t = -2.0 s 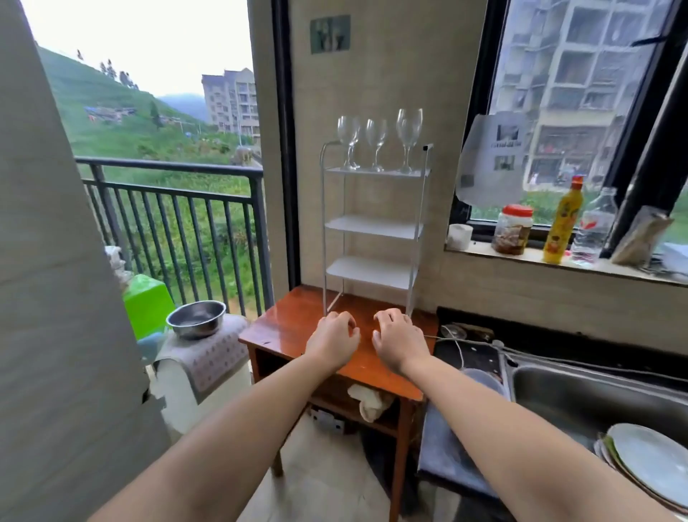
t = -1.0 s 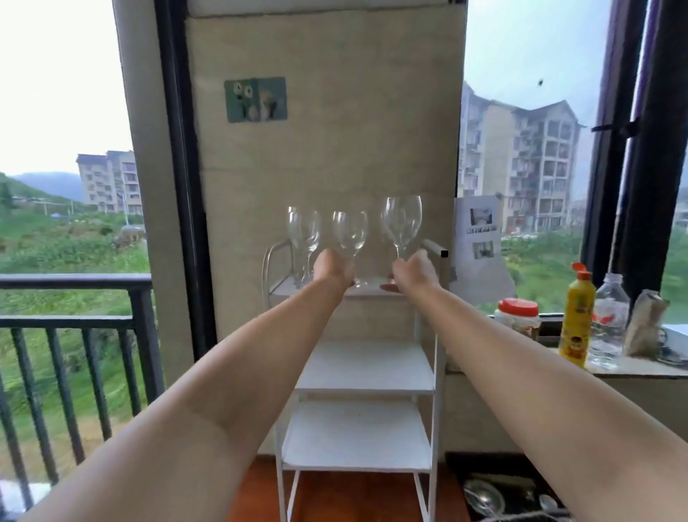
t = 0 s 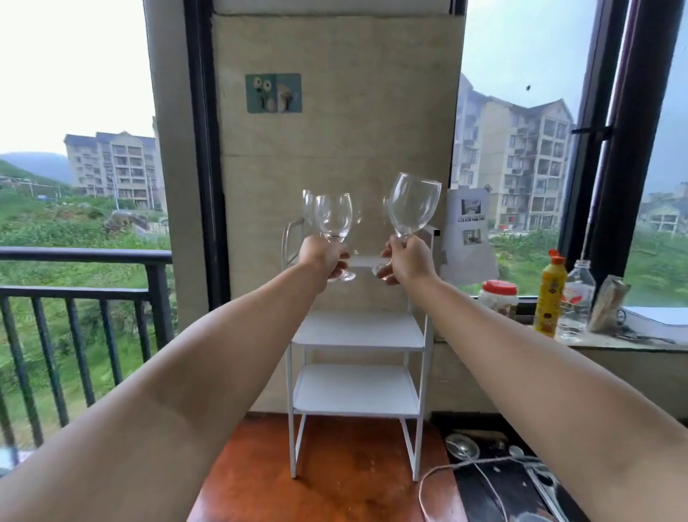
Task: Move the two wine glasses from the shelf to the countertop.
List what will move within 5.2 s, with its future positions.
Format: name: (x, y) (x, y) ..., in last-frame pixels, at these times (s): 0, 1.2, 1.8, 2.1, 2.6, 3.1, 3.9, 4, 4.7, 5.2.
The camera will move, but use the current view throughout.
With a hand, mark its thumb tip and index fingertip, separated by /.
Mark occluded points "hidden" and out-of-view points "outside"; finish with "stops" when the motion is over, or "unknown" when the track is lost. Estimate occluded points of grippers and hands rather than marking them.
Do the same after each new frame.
small wine glass: (335, 227) outside hidden hidden hidden hidden hidden hidden hidden hidden
large wine glass: (409, 217) outside hidden hidden hidden hidden hidden hidden hidden hidden
left hand: (343, 251)/(346, 254) outside unknown
right hand: (396, 234)/(387, 248) outside unknown

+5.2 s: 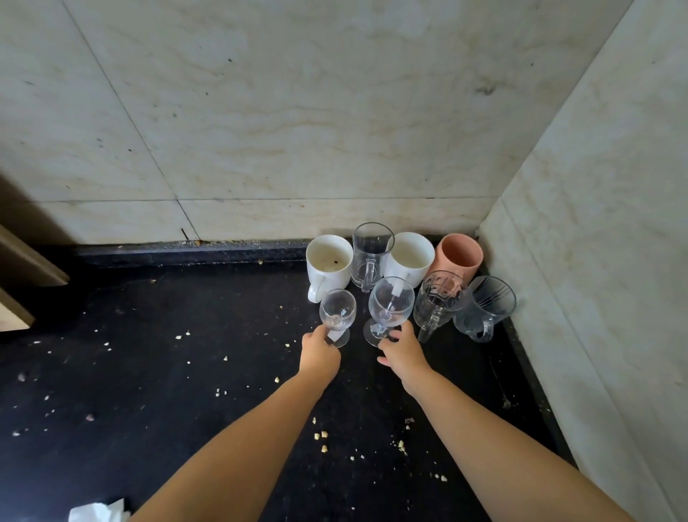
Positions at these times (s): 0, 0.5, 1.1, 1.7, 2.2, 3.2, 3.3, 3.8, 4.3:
left hand: (324, 345)/(333, 327) (292, 369)/(293, 350) outside unknown
right hand: (382, 341)/(390, 318) (372, 378)/(363, 349) (252, 469)/(233, 450) outside unknown

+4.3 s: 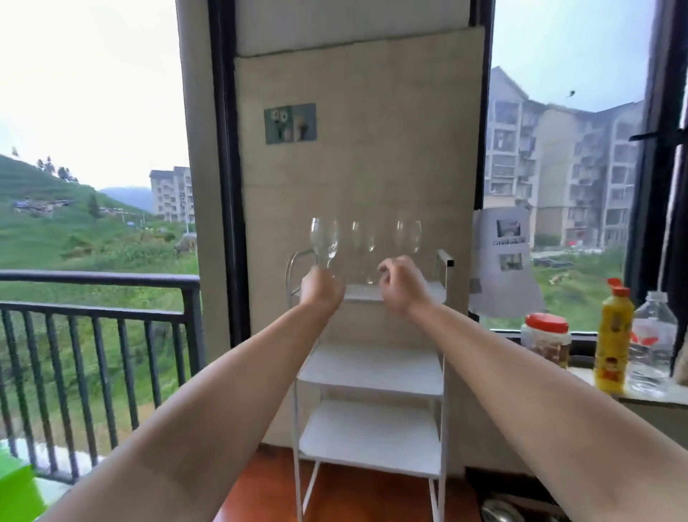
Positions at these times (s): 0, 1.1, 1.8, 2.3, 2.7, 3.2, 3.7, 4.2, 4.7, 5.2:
small wine glass: (325, 245) (321, 247) (280, 420) outside hidden hidden hidden hidden hidden hidden
small wine glass: (407, 243) (394, 232) (395, 422) outside hidden hidden hidden hidden hidden hidden
left hand: (336, 283)/(337, 283) (329, 263)/(335, 267) (296, 457)/(297, 461) outside unknown
right hand: (386, 277)/(383, 272) (388, 248)/(382, 253) (380, 451)/(371, 460) outside unknown

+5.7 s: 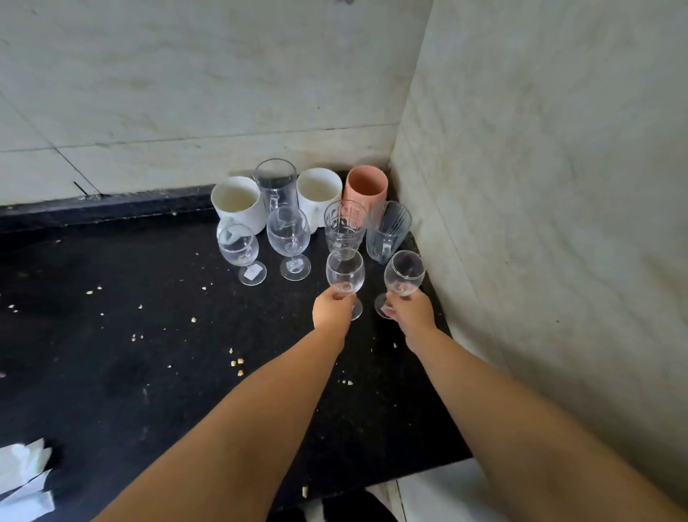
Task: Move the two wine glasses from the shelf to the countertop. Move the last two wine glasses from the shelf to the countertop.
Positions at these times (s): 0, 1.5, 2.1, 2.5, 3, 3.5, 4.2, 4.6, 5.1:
left hand: (351, 296)/(355, 295) (271, 346)/(281, 323) outside outside unknown
right hand: (387, 296)/(386, 290) (356, 338)/(366, 305) (119, 456)/(96, 421) outside unknown

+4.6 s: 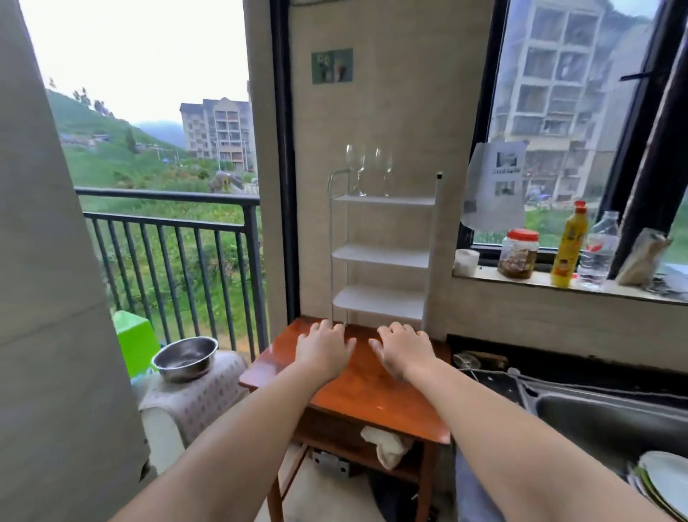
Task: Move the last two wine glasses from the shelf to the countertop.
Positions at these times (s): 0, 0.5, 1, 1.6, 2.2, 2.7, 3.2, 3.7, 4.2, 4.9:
medium wine glass: (356, 166) (356, 166) (356, 166) (361, 166) (361, 201) (424, 365) outside hidden hidden hidden
small wine glass: (384, 168) (384, 168) (384, 168) (386, 164) (412, 198) (478, 383) outside hidden hidden hidden
left hand: (353, 335)/(338, 331) (356, 203)/(353, 204) (361, 184)/(358, 187) (358, 180)/(355, 183) (360, 215)/(361, 225) (416, 383)/(420, 389) outside unknown
right hand: (373, 337)/(382, 333) (364, 205)/(376, 209) (379, 180)/(388, 184) (385, 177)/(385, 184) (407, 211)/(409, 220) (473, 398)/(477, 409) outside unknown

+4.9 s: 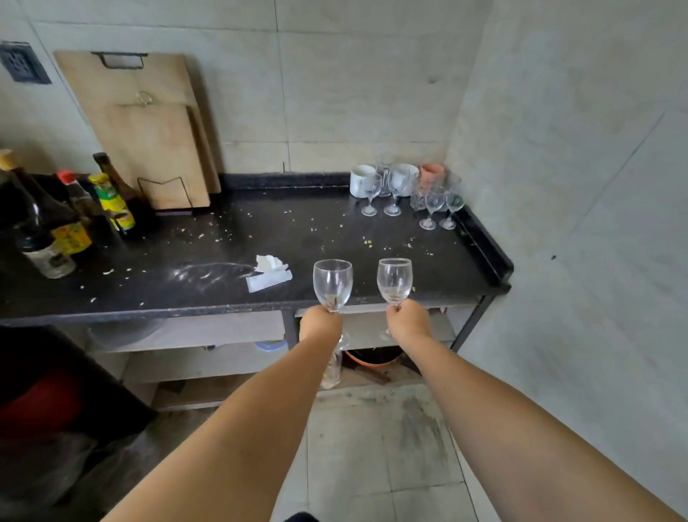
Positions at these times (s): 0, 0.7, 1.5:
medium wine glass: (333, 294) (356, 206) (377, 202)
small wine glass: (394, 290) (399, 209) (403, 215)
left hand: (334, 318)/(337, 321) (358, 223)/(360, 228) (377, 216)/(381, 213)
right hand: (393, 306)/(391, 319) (397, 221)/(397, 230) (396, 228)/(396, 231)

